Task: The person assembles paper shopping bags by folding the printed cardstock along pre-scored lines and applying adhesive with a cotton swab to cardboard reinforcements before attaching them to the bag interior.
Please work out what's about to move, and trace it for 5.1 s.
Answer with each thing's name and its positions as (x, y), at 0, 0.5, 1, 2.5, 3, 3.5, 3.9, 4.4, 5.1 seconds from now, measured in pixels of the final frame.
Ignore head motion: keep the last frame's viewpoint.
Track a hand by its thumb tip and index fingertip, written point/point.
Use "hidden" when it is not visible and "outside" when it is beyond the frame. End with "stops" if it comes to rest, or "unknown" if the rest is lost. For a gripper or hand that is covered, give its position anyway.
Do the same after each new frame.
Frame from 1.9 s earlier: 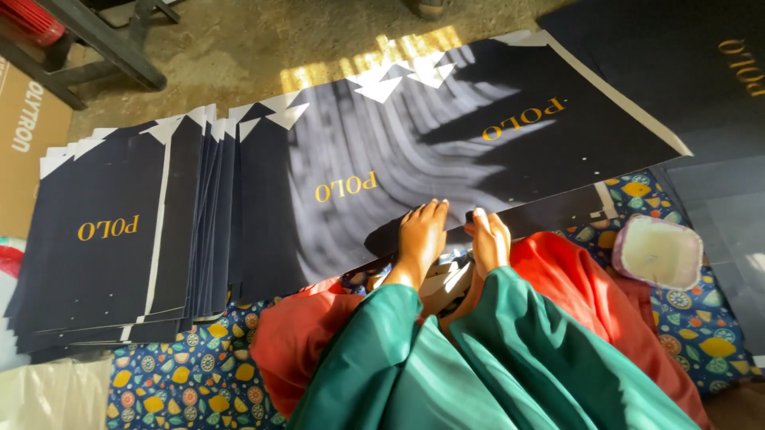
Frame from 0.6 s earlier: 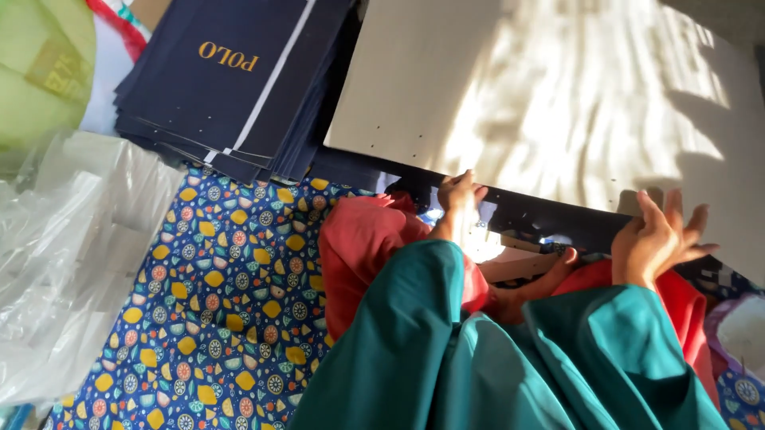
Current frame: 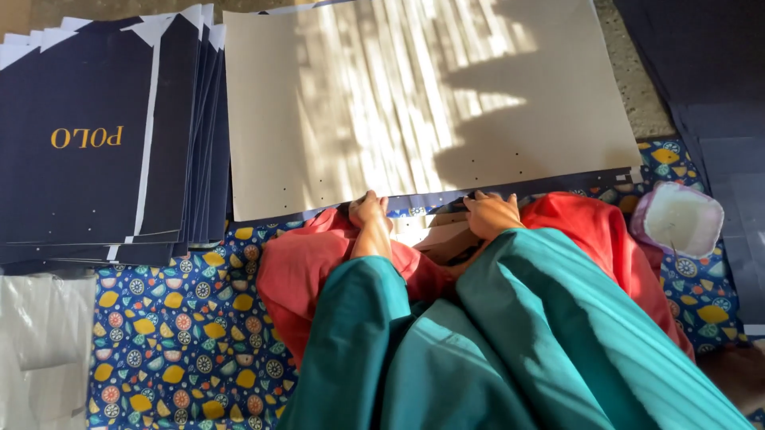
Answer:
cardboard reinforcement strip with holes: hidden hidden (444, 229) (444, 206) (587, 240) (629, 207) (621, 202) stops
left hand: (372, 188)/(359, 200) (424, 210)/(412, 197) (435, 246)/(436, 234) (445, 219)/(435, 210) (532, 238)/(536, 228) (578, 237)/(577, 220) (571, 232)/(570, 215) stops
right hand: (466, 214)/(462, 201) (469, 242)/(463, 214) (472, 221)/(471, 219) (477, 220)/(483, 187) (663, 234)/(661, 225) (713, 287)/(734, 275) (657, 252)/(672, 235) (683, 243)/(691, 236) (679, 246)/(683, 243)

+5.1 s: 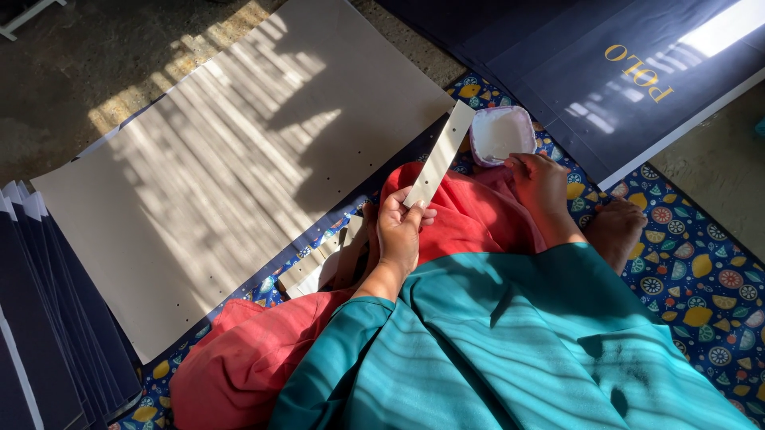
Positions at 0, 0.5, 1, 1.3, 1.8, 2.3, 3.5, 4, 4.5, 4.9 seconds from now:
cardboard reinforcement strip with holes: (439, 156) (439, 156) (439, 158) (440, 158) (440, 157) (441, 159) (399, 191) (391, 185) (387, 187) (397, 191)
cotton swab: (504, 161) (501, 160) (501, 158) (503, 160) (504, 160) (517, 151) (406, 213) (402, 221) (412, 205) (388, 224)
left hand: (421, 203)/(413, 190) (421, 204)/(412, 189) (420, 203)/(412, 189) (421, 204)/(413, 189) (421, 204)/(412, 190) (416, 204)/(411, 194) (355, 236)/(358, 216) (347, 240)/(348, 223) (345, 240)/(345, 225) (350, 242)/(351, 226)
right hand: (509, 159)/(511, 155) (506, 158)/(509, 157) (518, 151)/(517, 158) (523, 149)/(522, 159) (525, 148)/(523, 161) (561, 156)/(539, 160) (438, 209)/(444, 210) (433, 222)/(438, 222) (447, 214)/(450, 212) (413, 229)/(419, 229)

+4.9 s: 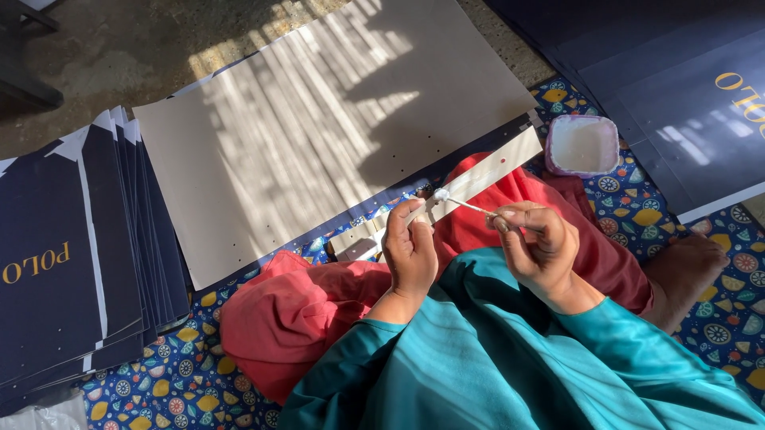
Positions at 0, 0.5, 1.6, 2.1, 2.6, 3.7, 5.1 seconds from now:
cardboard reinforcement strip with holes: (475, 179) (466, 181) (465, 180) (462, 181) (463, 180) (453, 180) (332, 200)
cotton swab: (469, 205) (515, 174) (517, 183) (514, 181) (504, 187) (493, 193) (516, 184)
left hand: (416, 219)/(421, 204) (416, 219)/(419, 204) (413, 219)/(416, 206) (413, 220)/(415, 206) (410, 220)/(413, 206) (408, 215)/(412, 202) (357, 214)/(338, 210)
right hand: (490, 216)/(497, 217) (539, 188)/(546, 192) (546, 194)/(551, 196) (543, 194)/(548, 197) (531, 205)/(535, 205) (523, 211)/(527, 208) (552, 188)/(565, 193)

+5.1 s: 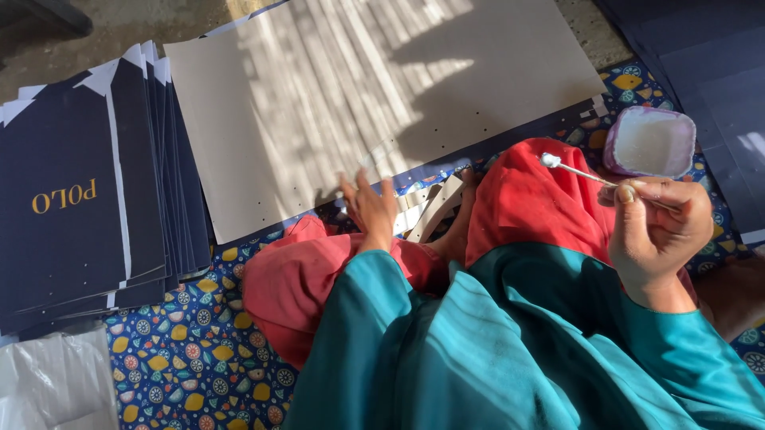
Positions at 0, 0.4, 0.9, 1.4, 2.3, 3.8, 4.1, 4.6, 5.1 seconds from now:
cardboard reinforcement strip with holes: hidden (440, 194) (447, 186) (434, 197) (515, 198) (529, 195) (532, 195) (536, 191) (528, 185)
cotton swab: (583, 173) (594, 173) (623, 171) (634, 169) (568, 205) (546, 213) (539, 214) (530, 222) (565, 207)
left hand: (388, 182)/(368, 175) (434, 211)/(419, 201) (447, 211)/(434, 193) (427, 192)/(423, 199) (497, 231)/(496, 191) (479, 217)/(488, 206) (481, 216)/(492, 204) (480, 214)/(489, 203) (472, 211)/(479, 199)
right hand: (627, 183)/(641, 191) (642, 184)/(657, 193) (676, 182)/(693, 192) (694, 181)/(708, 190) (614, 208)/(620, 212) (563, 241)/(579, 232) (557, 247)/(562, 235) (553, 251)/(562, 243) (583, 230)/(595, 238)

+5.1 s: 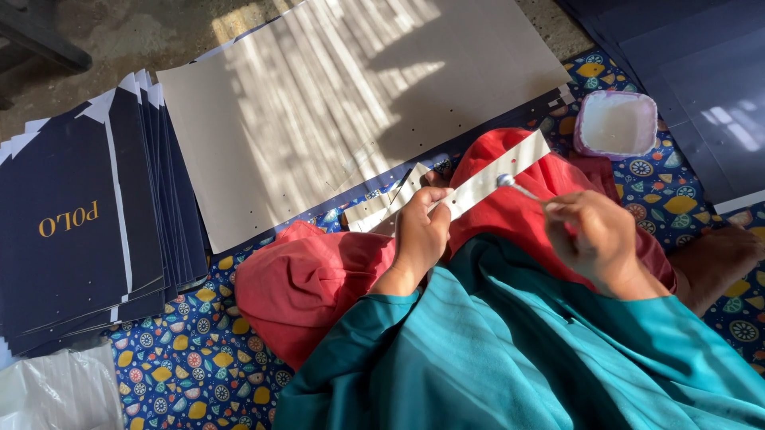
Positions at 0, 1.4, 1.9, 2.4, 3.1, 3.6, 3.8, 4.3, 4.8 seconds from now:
cardboard reinforcement strip with holes: (494, 176) (492, 179) (496, 181) (484, 171) (414, 126) (420, 120) (443, 129) (445, 129) (451, 140)
cotton swab: (526, 192) (502, 194) (495, 194) (541, 172) (617, 141) stops
left hand: (443, 205)/(451, 193) (442, 204)/(450, 197) (447, 204)/(453, 195) (436, 201)/(443, 189) (387, 159)/(394, 155) (394, 156)/(396, 150) (408, 158)/(406, 142) (417, 154)/(412, 140) (426, 168)/(424, 161)
right hand: (545, 212)/(555, 218) (528, 212)/(546, 204) (523, 220)/(551, 210) (567, 187)/(573, 194) (640, 155)/(662, 136) (473, 93)/(469, 95) (481, 87)/(478, 96) (480, 106)/(480, 104) (481, 117)/(482, 114)

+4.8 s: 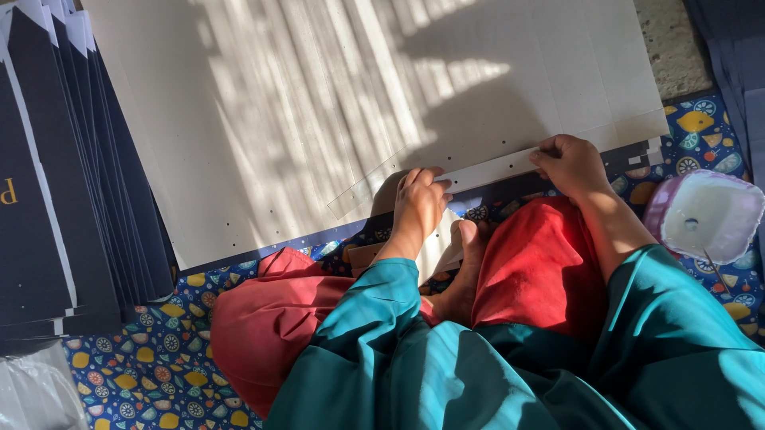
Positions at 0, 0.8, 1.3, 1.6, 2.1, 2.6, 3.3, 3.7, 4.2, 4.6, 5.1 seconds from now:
cardboard reinforcement strip with holes: (366, 190) (366, 190) (366, 190) (366, 190) (366, 190) (366, 190) (374, 182) (391, 170) (326, 217) (286, 214) (269, 232)
left hand: (451, 195)/(449, 184) (449, 195)/(448, 183) (448, 195)/(449, 183) (443, 198)/(450, 182) (437, 203)/(444, 197) (437, 201)/(446, 202) (363, 199)/(365, 175) (363, 197)/(359, 188) (281, 224)/(297, 230) (238, 213)/(245, 213) (230, 234)/(230, 233)
right hand: (538, 156)/(538, 149) (533, 152)/(540, 146) (534, 152)/(541, 147) (529, 151)/(532, 147) (475, 181)/(474, 181) (495, 169)/(498, 166) (503, 155)/(492, 153) (464, 171)/(461, 152) (394, 176)/(393, 163) (344, 189)/(345, 183) (309, 210)/(305, 206)

